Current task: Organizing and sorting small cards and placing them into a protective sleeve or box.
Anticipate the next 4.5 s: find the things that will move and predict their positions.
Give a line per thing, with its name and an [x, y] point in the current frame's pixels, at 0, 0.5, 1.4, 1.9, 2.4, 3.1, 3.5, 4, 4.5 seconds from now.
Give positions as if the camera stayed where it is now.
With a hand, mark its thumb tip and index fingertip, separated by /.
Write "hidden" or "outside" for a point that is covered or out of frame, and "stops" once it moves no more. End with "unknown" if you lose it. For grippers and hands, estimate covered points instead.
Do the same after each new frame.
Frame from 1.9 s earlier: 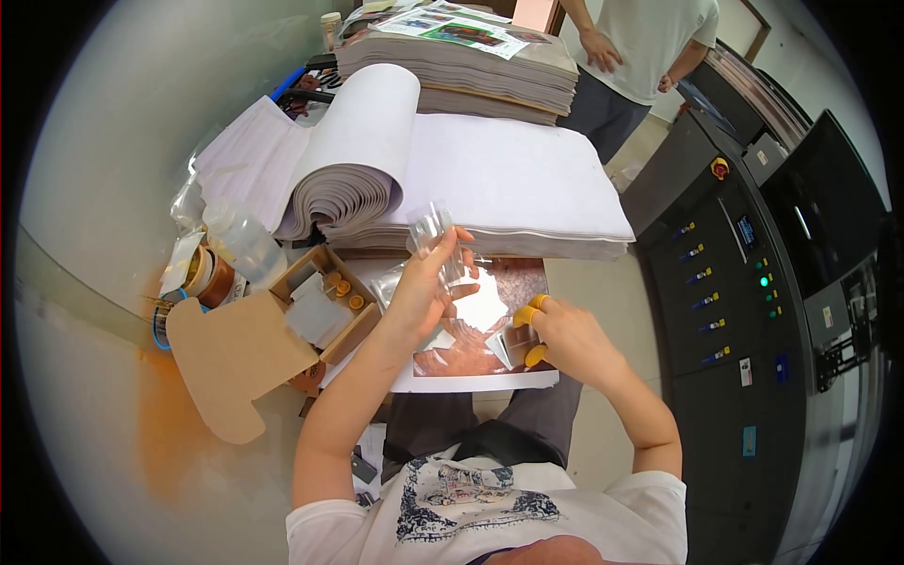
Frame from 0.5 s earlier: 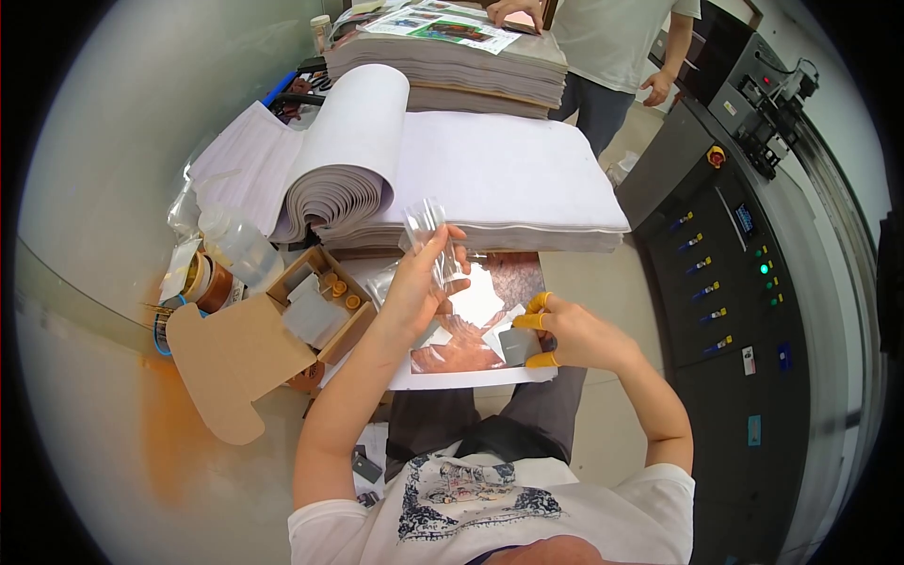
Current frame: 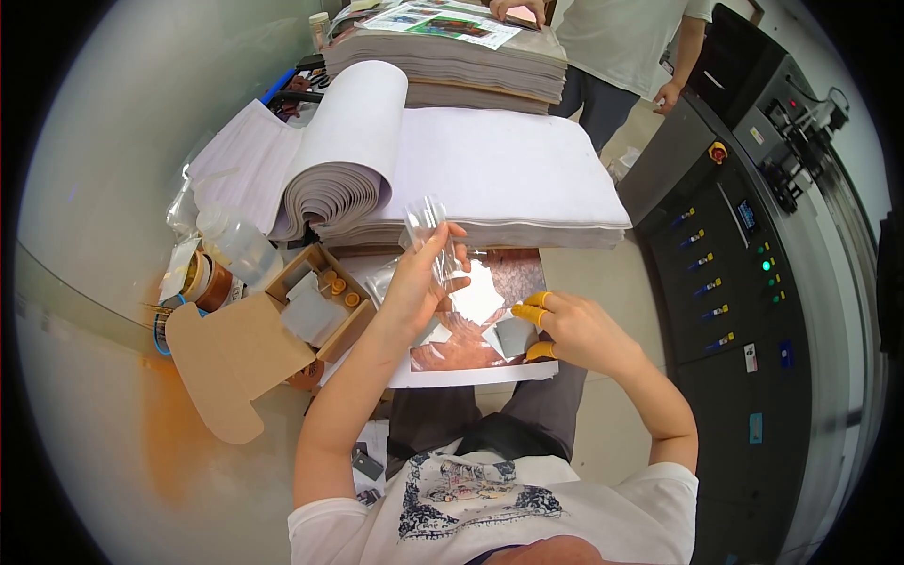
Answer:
clear plastic film sleeves: [432, 232] [434, 233] [453, 249] [487, 276] [481, 262] [450, 253] [457, 257] [427, 247] [458, 250]
square silver plate: [517, 336] [515, 333] [526, 335] [528, 327] [535, 303] [476, 253] [477, 261] [512, 250] [525, 240]
right hand: [538, 349]/[528, 315] [536, 345]/[526, 312] [537, 325]/[538, 309] [546, 311]/[542, 299] [553, 291]/[551, 265] [502, 256]/[493, 236] [483, 266]/[487, 241] [514, 256]/[532, 230] [541, 255]/[550, 231]

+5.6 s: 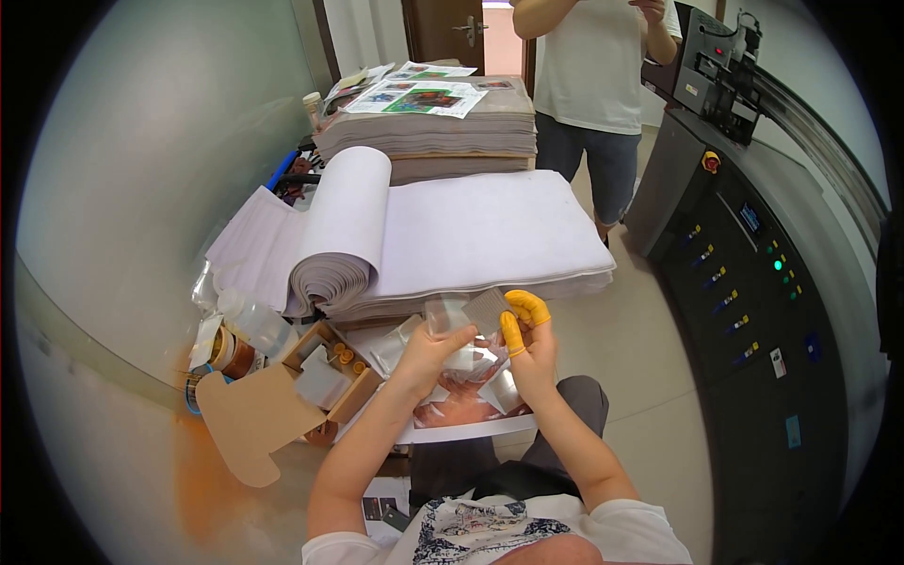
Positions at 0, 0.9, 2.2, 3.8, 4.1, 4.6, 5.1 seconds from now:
clear plastic film sleeves: [448, 322] [430, 308] [430, 310] [443, 311] [437, 312] [436, 309] [413, 302]
square silver plate: [487, 312] [463, 329] [465, 335] [477, 333] [474, 333] [470, 337] [463, 359]
left hand: [477, 334]/[475, 327] [457, 314]/[452, 304] [458, 313]/[454, 301] [471, 311]/[466, 310] [463, 311]/[457, 313] [461, 308]/[459, 312] [430, 294]/[435, 298]
right hand: [505, 319]/[509, 297] [469, 338]/[479, 310] [487, 328]/[486, 315] [497, 305]/[496, 290] [492, 317]/[488, 303] [490, 318]/[485, 305] [481, 337]/[480, 311]

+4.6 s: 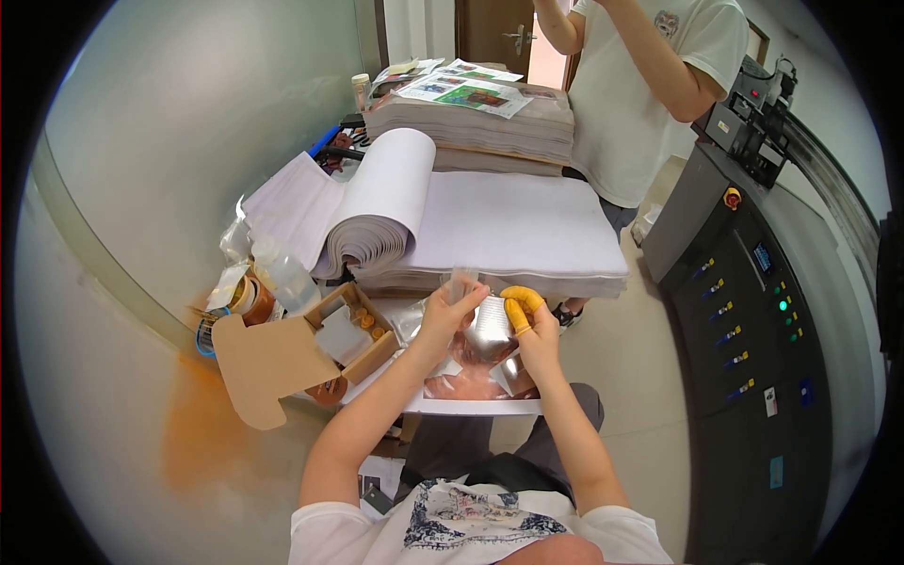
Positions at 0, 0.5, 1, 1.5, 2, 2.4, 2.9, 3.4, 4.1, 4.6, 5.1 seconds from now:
clear plastic film sleeves: [462, 288] [440, 279] [437, 275] [439, 276] [437, 273] [437, 272] [441, 274] [463, 294] [476, 297] [474, 295] [463, 285]
square silver plate: [490, 319] [479, 340] [484, 337] [484, 337] [484, 337] [484, 337] [484, 337] [484, 337] hidden hidden hidden
square silver plate: [513, 374] [513, 374] [513, 374] [518, 368] [523, 370] [539, 362] [556, 306] [509, 299] [533, 291] [518, 296] [497, 308]
left hand: [486, 290]/[482, 294] [458, 274]/[462, 279] [456, 274]/[461, 281] [460, 274]/[465, 282] [460, 275]/[464, 281] [461, 272]/[465, 280] [464, 276]/[468, 281] [473, 284]/[486, 288] [502, 325]/[498, 312] [502, 314]/[499, 309] [491, 302]/[489, 292]
right hand: [511, 305]/[507, 293] [499, 322]/[502, 297] [540, 376]/[529, 343] [550, 354]/[529, 338] [548, 353]/[538, 345] [554, 372]/[561, 353] [543, 332]/[560, 290] [518, 294]/[519, 275] [544, 306]/[556, 282] [528, 306]/[536, 283] [505, 315]/[515, 292]

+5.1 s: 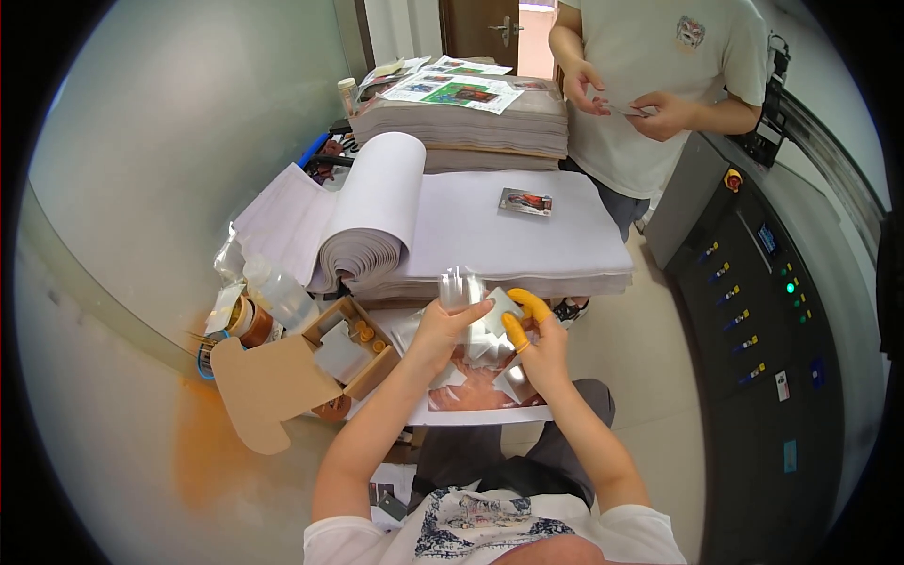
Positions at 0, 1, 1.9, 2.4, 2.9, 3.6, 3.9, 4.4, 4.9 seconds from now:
clear plastic film sleeves: [460, 291] [450, 286] [482, 301] [480, 299] [481, 302] [475, 303] [457, 306] [440, 218] [442, 220]
square silver plate: [497, 314] [491, 322] [487, 339] stops
trading card with bright red figure: [525, 202] [525, 202] [519, 204] [515, 201] [502, 185] [493, 192] [488, 195] [482, 199] [479, 211]
left hand: [491, 307]/[488, 295] [476, 291]/[476, 286] [483, 310]/[484, 303] [483, 308]/[484, 302] [491, 310]/[487, 303] [487, 314]/[487, 306] [477, 303]/[471, 291] [458, 208]/[460, 204] [465, 212]/[471, 213]
right hand: [506, 320]/[515, 294] [513, 308]/[514, 290] [525, 234]/[537, 194] [520, 210]/[539, 188] [512, 194]/[507, 189] [508, 201]/[504, 192] [504, 204]/[499, 193] [500, 205]/[492, 200] [521, 193]/[535, 182]

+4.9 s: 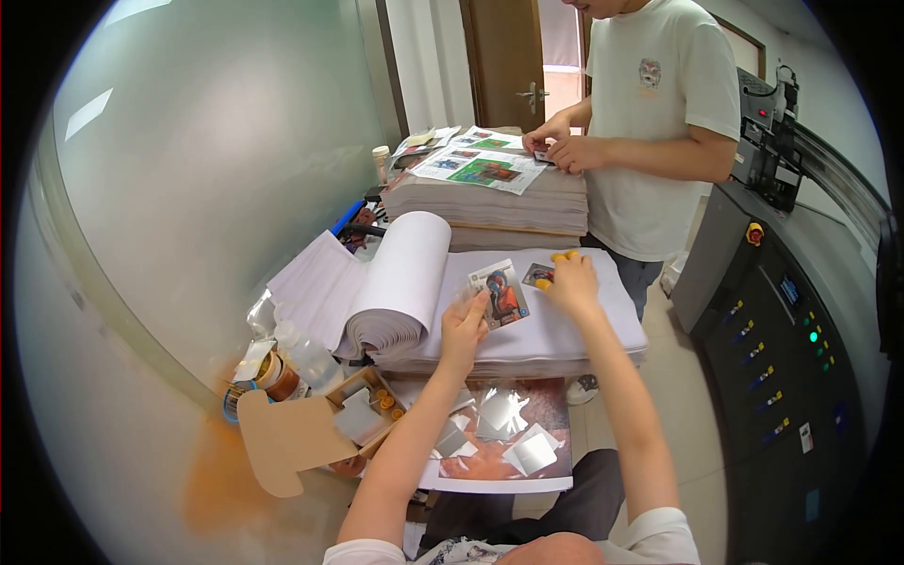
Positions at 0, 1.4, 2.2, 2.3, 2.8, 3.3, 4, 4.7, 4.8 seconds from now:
trading card with dark red figure: [544, 277] [555, 290] stops
right hand: [542, 272]/[557, 260] [566, 291]/[561, 284] [570, 297]/[565, 289] stops

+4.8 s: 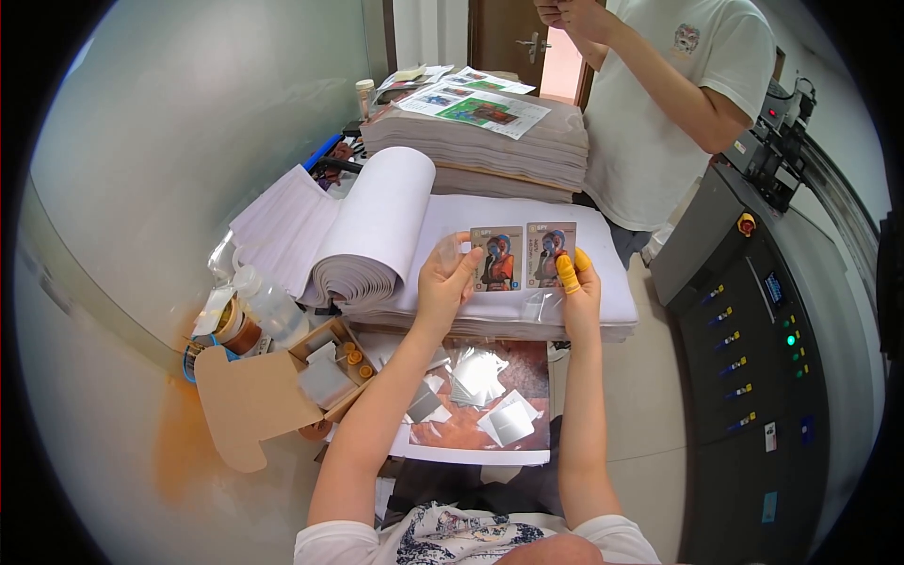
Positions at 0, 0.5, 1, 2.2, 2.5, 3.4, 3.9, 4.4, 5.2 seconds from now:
trading card with bright red figure: [496, 259] [496, 259] [496, 259] [495, 260] [495, 261] [485, 248] stops
right hand: [561, 259]/[557, 245] [562, 258]/[556, 247] [561, 260]/[555, 251] [560, 262]/[554, 251] [560, 261]/[555, 251] [567, 261]/[578, 233] [510, 270]/[503, 242] stops

